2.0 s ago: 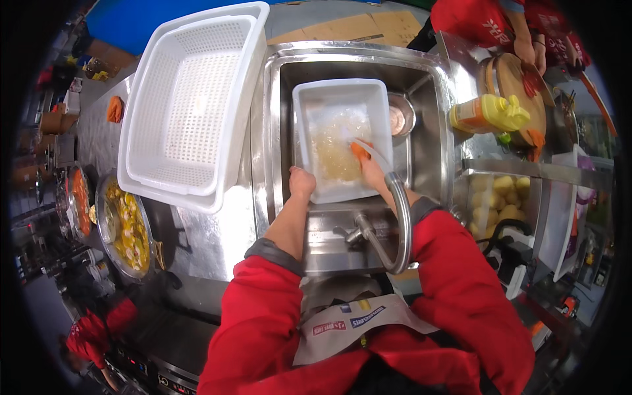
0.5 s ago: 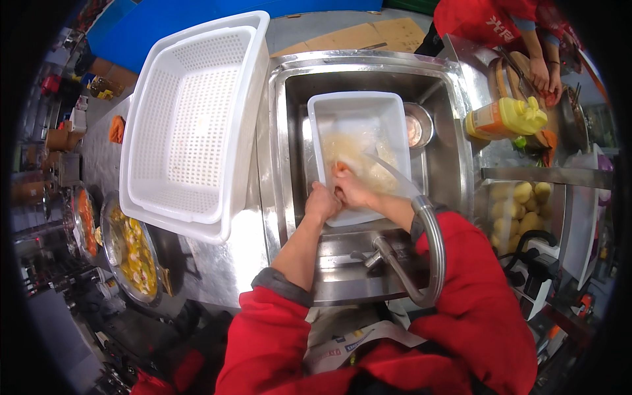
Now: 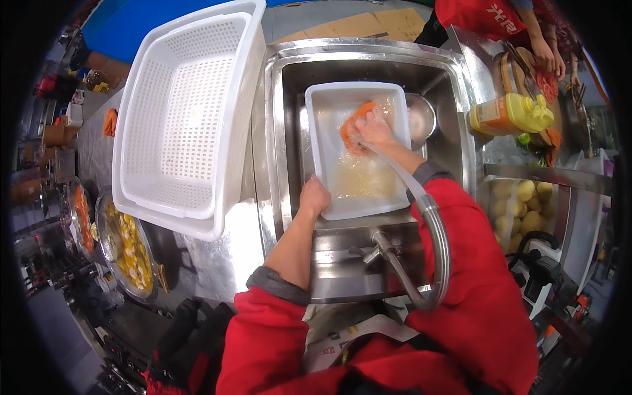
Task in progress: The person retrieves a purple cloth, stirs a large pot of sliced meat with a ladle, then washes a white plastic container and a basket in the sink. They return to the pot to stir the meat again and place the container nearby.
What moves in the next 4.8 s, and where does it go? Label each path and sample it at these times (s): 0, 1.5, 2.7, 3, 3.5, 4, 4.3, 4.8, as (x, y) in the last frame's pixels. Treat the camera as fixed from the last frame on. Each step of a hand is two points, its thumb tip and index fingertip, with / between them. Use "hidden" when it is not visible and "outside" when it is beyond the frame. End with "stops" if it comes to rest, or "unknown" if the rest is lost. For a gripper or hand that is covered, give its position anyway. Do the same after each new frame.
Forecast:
white plastic container: (358, 150) (356, 138) (395, 137) (394, 152) (379, 116) (378, 137) (384, 156) (375, 115)
orange cleaning cloth: (357, 125) (386, 144) (426, 202) (429, 236) (338, 193) (347, 171) (372, 121) (379, 159)
left hand: (319, 190)/(317, 184) (321, 173)/(324, 170) (359, 186)/(364, 178) (349, 199)/(363, 181) (321, 172)/(325, 141) (326, 186)/(329, 157) (325, 199)/(331, 165) (314, 164)/(322, 131)
right hand: (357, 135)/(353, 118) (377, 119)/(382, 114) (420, 140)/(415, 134) (415, 152)/(413, 148) (329, 178)/(328, 176) (342, 172)/(332, 165) (367, 133)/(358, 116) (370, 115)/(358, 124)

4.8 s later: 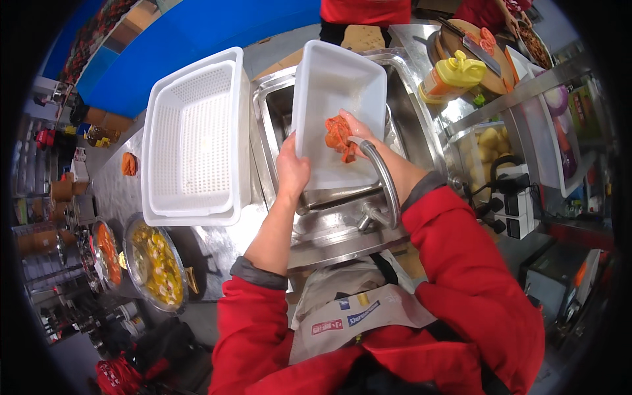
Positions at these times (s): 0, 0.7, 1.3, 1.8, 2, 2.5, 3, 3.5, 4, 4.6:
white plastic container: (339, 114) (332, 85) (326, 86) (349, 103) (372, 114) (329, 116) (354, 100) (374, 134) (326, 125) (380, 107)
orange cleaning cloth: (340, 137) (357, 158) (378, 171) (389, 199) (401, 202) stops
left hand: (301, 159)/(301, 134) (280, 144)/(308, 116) (287, 146)/(289, 113) (321, 150)/(318, 133) (327, 153)/(330, 139) (287, 155)/(287, 131) (332, 165)/(321, 144) (342, 175)/(345, 168) (289, 164)/(288, 158) (339, 191)/(333, 177)
right hand: (337, 116)/(330, 125) (349, 149)/(348, 155) (380, 186)/(378, 168) (403, 195)/(402, 182) (436, 149)/(430, 149) (364, 165)/(364, 169) (411, 112)/(424, 117) (423, 126)/(432, 126) (373, 147)/(375, 152) (424, 102)/(431, 103)

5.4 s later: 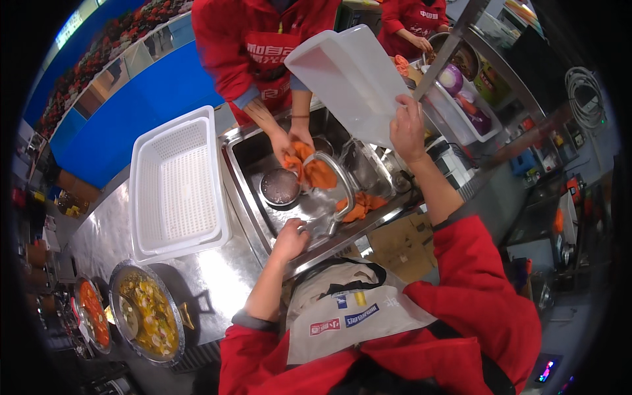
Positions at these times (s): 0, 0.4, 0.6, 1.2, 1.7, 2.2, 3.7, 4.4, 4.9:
white plastic container: (354, 84) (351, 81) (365, 77) (382, 68) (499, 316) outside stops
metal ladle with wooden handle: hidden hidden hidden (512, 343) (512, 343) (512, 343) (497, 362) (521, 349) (508, 338)
left hand: (307, 232)/(303, 223) (304, 234)/(301, 225) (287, 221)/(287, 210) (338, 300)/(362, 297) (403, 354)/(412, 351) (434, 337)/(435, 335) (516, 317)/(520, 319) (510, 318)/(508, 318) (514, 318)/(511, 316)
right hand: (399, 119)/(398, 112) (403, 125)/(405, 121) (408, 117)/(409, 111) (428, 122)/(426, 111) (482, 360)/(485, 354) outside (495, 363)/(493, 362) (515, 348)/(515, 351) (479, 324)/(474, 320)

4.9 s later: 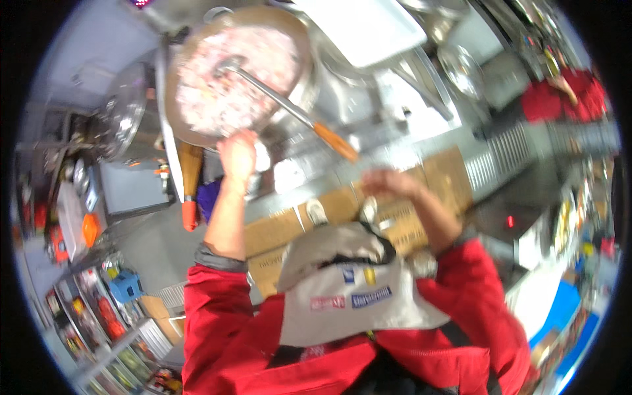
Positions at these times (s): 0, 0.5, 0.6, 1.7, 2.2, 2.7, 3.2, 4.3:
orange cleaning cloth: (476, 320) (476, 320) (476, 320) (476, 320) (476, 320) (476, 320) (476, 320) (468, 332)
metal ladle with wooden handle: (284, 105) (284, 105) (284, 105) (270, 98) hidden hidden hidden hidden
left hand: (252, 136)/(252, 140) (326, 196)/(330, 178) (294, 168)/(292, 149) (262, 131)/(262, 103) (520, 275)/(527, 273) (521, 301)/(519, 303) (538, 263)/(535, 266) (536, 263)/(533, 264)
right hand: (365, 172)/(361, 177) (382, 105)/(375, 94) (345, 122)/(340, 99) (298, 125)/(304, 118) (519, 193)/(520, 190) (567, 294)/(570, 289) (495, 352)/(495, 348) (463, 338)/(461, 336)

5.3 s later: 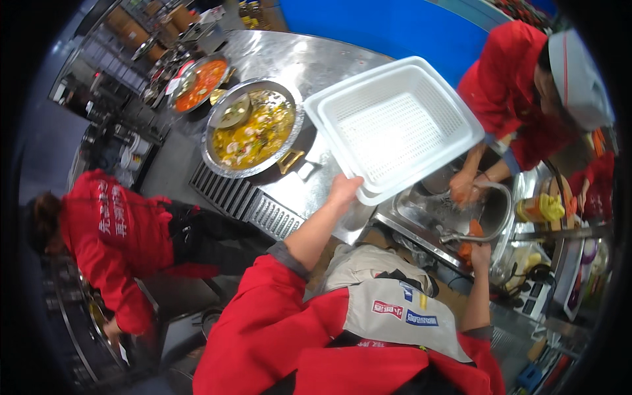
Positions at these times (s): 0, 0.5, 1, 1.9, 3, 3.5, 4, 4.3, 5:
orange cleaning cloth: (471, 242) (469, 241) (471, 244) (474, 242) (471, 244) (468, 246) (466, 241) (468, 242) (496, 210)
white perforated basket nested in a tub: (395, 128) (392, 132) (398, 134) (398, 134) (401, 133) (401, 135) (397, 134) (395, 143) (414, 154)
left hand: (361, 180)/(362, 174) (358, 185)/(359, 180) (288, 161)/(296, 162) (275, 180)/(273, 182) (366, 170)/(365, 163) (361, 170)/(360, 165) (352, 168)/(349, 158) (339, 168)/(339, 155) (360, 162)/(364, 153)
right hand: (471, 236)/(473, 230) (470, 234)/(473, 225) (471, 238)/(472, 234) (474, 236)/(475, 230) (476, 238)/(475, 237) (472, 239)/(471, 237) (467, 242)/(469, 241) (469, 240)/(469, 239) (508, 205)/(504, 201)

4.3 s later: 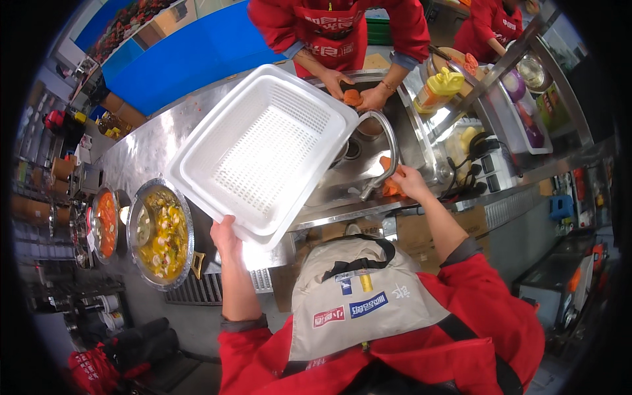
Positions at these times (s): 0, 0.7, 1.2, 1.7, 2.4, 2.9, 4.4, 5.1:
orange cleaning cloth: (391, 178) (390, 133) (350, 143) (341, 111) (311, 130) (294, 129) (314, 177) (292, 110)
white perforated basket nested in a tub: (263, 155) (283, 151) (316, 143) (332, 140) (341, 137) (340, 136) (333, 131) (341, 135)
left hand: (232, 216)/(227, 205) (242, 198)/(241, 188) (271, 186)/(272, 176) (289, 185)/(290, 175) (297, 179)/(299, 168) (298, 180)/(300, 169) (296, 155)/(291, 147) (301, 165)/(297, 152)
right hand: (392, 174)/(393, 173) (399, 118)/(393, 118) (345, 148)/(346, 144) (339, 118)/(338, 116) (314, 138)/(313, 138) (305, 136)/(295, 133) (326, 184)/(321, 182) (298, 105)/(293, 108)

